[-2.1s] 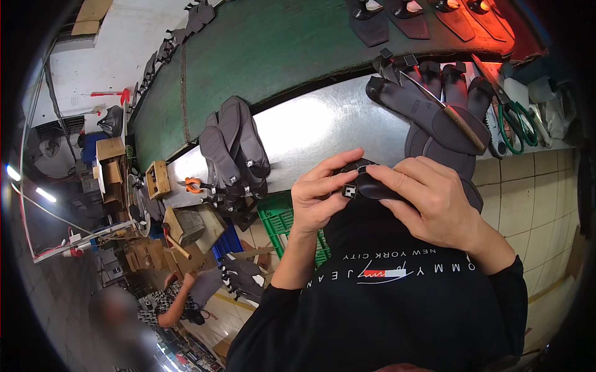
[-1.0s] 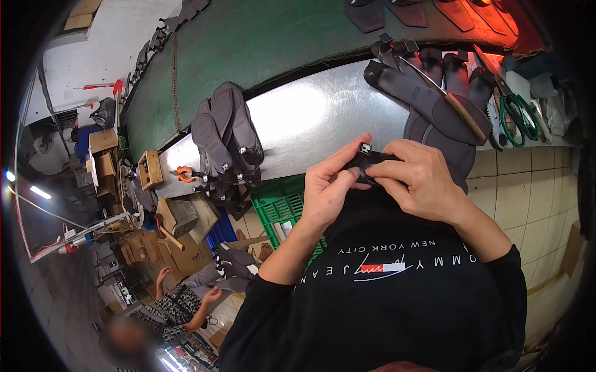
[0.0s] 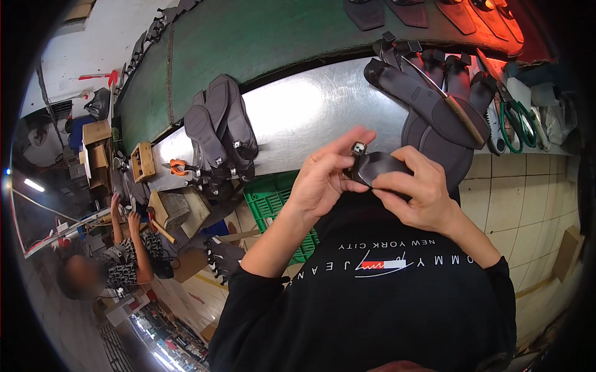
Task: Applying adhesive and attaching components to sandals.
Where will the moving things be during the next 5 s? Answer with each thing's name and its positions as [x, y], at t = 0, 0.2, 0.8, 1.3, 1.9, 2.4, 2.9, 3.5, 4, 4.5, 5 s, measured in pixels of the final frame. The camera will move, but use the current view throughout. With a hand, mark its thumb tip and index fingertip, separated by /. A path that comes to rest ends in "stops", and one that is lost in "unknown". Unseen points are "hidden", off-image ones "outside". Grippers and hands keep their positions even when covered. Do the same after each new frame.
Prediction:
dark sandal sole with black heel: [396, 172] [393, 179] [391, 183] [394, 180] [364, 158] [322, 99] [334, 96] [348, 114] [328, 141] [335, 143] [369, 136]
thin metal tool with wooden handle: [446, 97] [446, 97] [446, 97] [446, 97] [447, 87] [448, 79] [339, 163] [344, 168] [352, 161] [332, 166] [342, 152]
left hand: [347, 160]/[358, 128] [342, 157]/[343, 123] [349, 181]/[365, 166] [362, 170]/[361, 166] [281, 153]/[286, 153] [292, 135]/[302, 130] [293, 130]/[307, 131] [261, 136]/[311, 138] [218, 176]/[295, 141] [208, 184]/[297, 140] [241, 125]/[284, 140]
right hand: [383, 191]/[384, 180] [387, 187]/[378, 172] [383, 186]/[391, 182] [380, 183]/[383, 170] [413, 101]/[403, 94] [458, 91]/[453, 85] [344, 169]/[330, 139] [344, 172]/[335, 140] [356, 170]/[347, 174] [340, 173]/[338, 170] [351, 160]/[341, 161]

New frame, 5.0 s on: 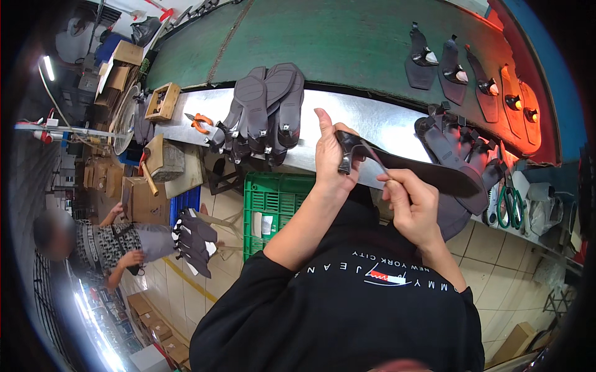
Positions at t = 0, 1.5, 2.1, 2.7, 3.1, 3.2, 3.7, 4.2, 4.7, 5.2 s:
dark sandal sole with black heel: [410, 169] [390, 106] [377, 123] [398, 132] [381, 126] [373, 122] [346, 120] [332, 127] [332, 134] [341, 119]
thin metal tool with wooden handle: [386, 173] [382, 181] [404, 172] [386, 188] [433, 169] [428, 172] [398, 194] [412, 189] [415, 188] [424, 174]
left hand: [311, 112]/[341, 143] [348, 119]/[388, 135] [352, 118]/[382, 135] [380, 143]/[392, 155] [379, 139]/[398, 143] [380, 142]/[395, 138] [388, 158]/[389, 138] [393, 175]/[387, 141] [390, 178]/[387, 143] [374, 156]/[379, 142]
right hand: [392, 181]/[383, 179] [386, 186]/[384, 189] [396, 194]/[396, 186] [383, 183]/[383, 169] [415, 170]/[407, 154] [425, 166]/[417, 144] [399, 190]/[408, 154] [410, 184]/[404, 158] [420, 180]/[402, 165] [416, 177]/[407, 158]

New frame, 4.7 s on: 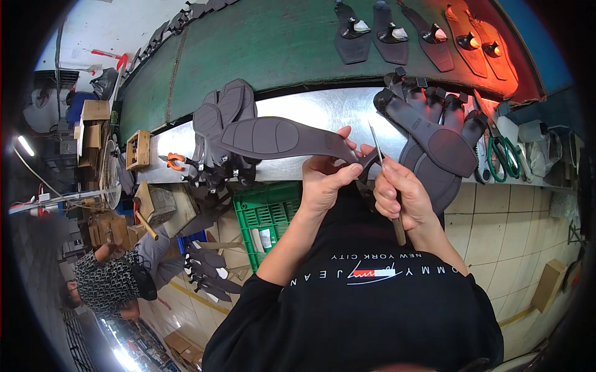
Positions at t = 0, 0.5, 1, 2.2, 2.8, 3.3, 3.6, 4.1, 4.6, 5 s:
dark sandal sole with black heel: [291, 139] [296, 121] [322, 130] [205, 122] stops
thin metal tool with wooden handle: [386, 171] [391, 154] [364, 172] [428, 122] [436, 113] [443, 115] stops
dark sandal sole: [352, 37] [352, 37] [352, 37] [352, 37] [357, 64] [439, 143] [410, 179] [407, 182] [404, 179] [395, 185]
black heel with white patch: [357, 27] [357, 27] [357, 27] [352, 25] [363, 27] [369, 163] [368, 173] [348, 183] [369, 166] [366, 169]
left hand: [356, 168]/[346, 132] [334, 150]/[339, 133] [326, 151]/[339, 140] [351, 37]/[333, 23] [347, 56]/[342, 45] [357, 164]/[360, 147] [353, 176]/[354, 151] [341, 164]/[357, 164] [349, 162]/[355, 140] [352, 171]/[355, 148]
right hand: [390, 161]/[368, 150] [383, 160]/[370, 141] [354, 177]/[349, 162] [432, 124]/[431, 109] [455, 125]/[450, 108] [441, 162]/[445, 137] [407, 206]/[413, 163] [400, 205]/[409, 157] [406, 194]/[406, 162] [397, 201]/[397, 170]

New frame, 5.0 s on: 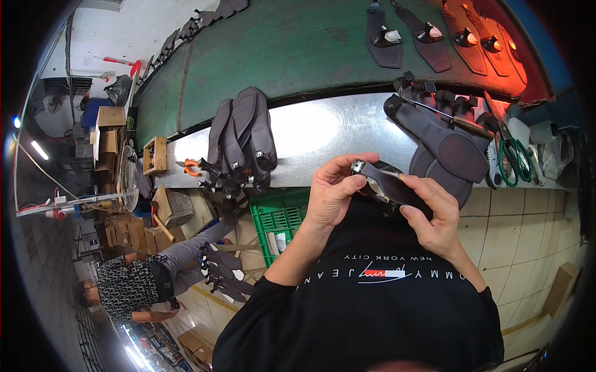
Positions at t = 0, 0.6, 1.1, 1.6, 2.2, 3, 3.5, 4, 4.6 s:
dark sandal sole: [405, 192] [405, 194] [409, 205] [416, 208] [410, 210] [415, 218] [412, 211] [417, 210] [409, 204]
black heel with white patch: [371, 179] [372, 181] [378, 187] [383, 191] [381, 192] [391, 195] [387, 191] [392, 196] [383, 188]
left hand: [361, 179]/[365, 156] [363, 185]/[365, 160] [364, 198]/[367, 174] [354, 207]/[367, 192] [354, 204]/[363, 186] [368, 214]/[374, 199] [360, 205]/[368, 186] [362, 206]/[376, 196] [358, 190]/[372, 174]
right hand: [406, 208]/[404, 177] [407, 207]/[401, 178] [404, 212]/[399, 184] [401, 218]/[396, 190] [401, 217]/[397, 203] [413, 227]/[409, 203] [402, 219]/[401, 191] [399, 219]/[395, 193] [398, 207]/[392, 197]

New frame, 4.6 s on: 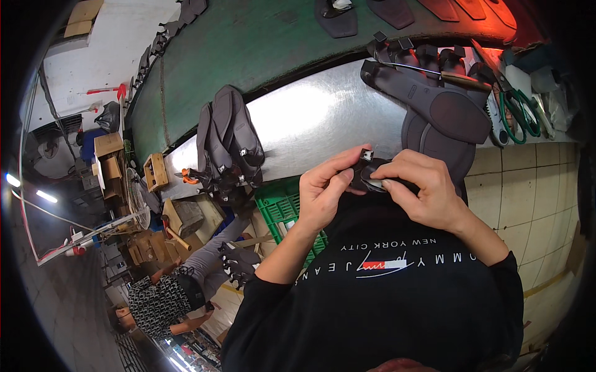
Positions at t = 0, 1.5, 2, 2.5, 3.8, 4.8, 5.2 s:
thin metal tool with wooden handle: [442, 75] [442, 75] [442, 75] [442, 75] [427, 122] [367, 173] [372, 171]
dark sandal sole: [405, 179] [401, 186] [405, 184] [407, 187] [354, 81] [392, 96] [392, 96]
black heel with white patch: [368, 169] [365, 183] [365, 185] [356, 184] [328, 159] [336, 155] [330, 157]
left hand: [346, 172]/[359, 152] [352, 165]/[368, 158] [369, 182]/[377, 170] [366, 177]/[366, 175] [309, 133]/[321, 132] [292, 131]/[339, 134] [281, 131]/[329, 143]
right hand: [392, 185]/[382, 176] [389, 188]/[398, 181] [390, 188]/[401, 186] [386, 190]/[390, 177] [431, 132]/[412, 97] [373, 179]/[367, 138] [382, 173]/[370, 166]

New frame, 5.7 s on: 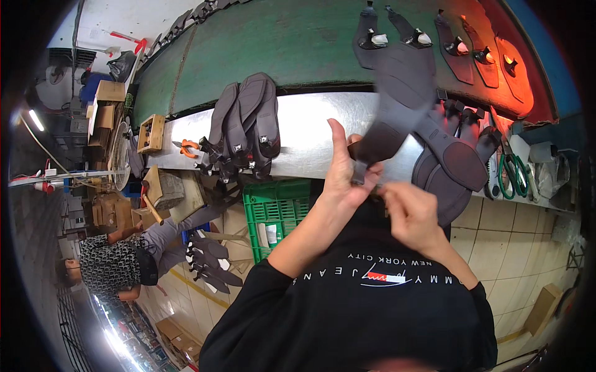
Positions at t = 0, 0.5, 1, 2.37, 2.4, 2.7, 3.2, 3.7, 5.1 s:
thin metal tool with wooden handle: [384, 189] [379, 185] [389, 188] [451, 131] [453, 131] [455, 127] [474, 133] stops
dark sandal sole: [396, 107] [384, 113] [396, 117] [228, 109] stops
black heel with white patch: [359, 164] [362, 173] [373, 167] [237, 137] stops
dark sandal sole: [369, 42] [369, 42] [369, 42] [369, 42] [369, 42] [359, 32] [439, 156] [421, 188] [412, 198]
black heel with white patch: [375, 39] [375, 39] [375, 39] [375, 39] [375, 39] [357, 25] [411, 159] [378, 178] [378, 180]
left hand: [329, 119]/[367, 140] [338, 124]/[373, 143] [355, 139]/[379, 153] [360, 44]/[345, 30] [362, 45]/[349, 31] [357, 31]/[351, 22] [401, 163]/[404, 144] [367, 178]/[369, 156] [370, 192]/[377, 166]
right hand: [387, 198]/[385, 194] [386, 192]/[386, 190] [379, 191]/[385, 148] [458, 141]/[456, 128] [458, 140]/[457, 128] [454, 137]/[457, 125] [464, 143]/[450, 107] [411, 205]/[421, 169] [411, 207]/[409, 178]

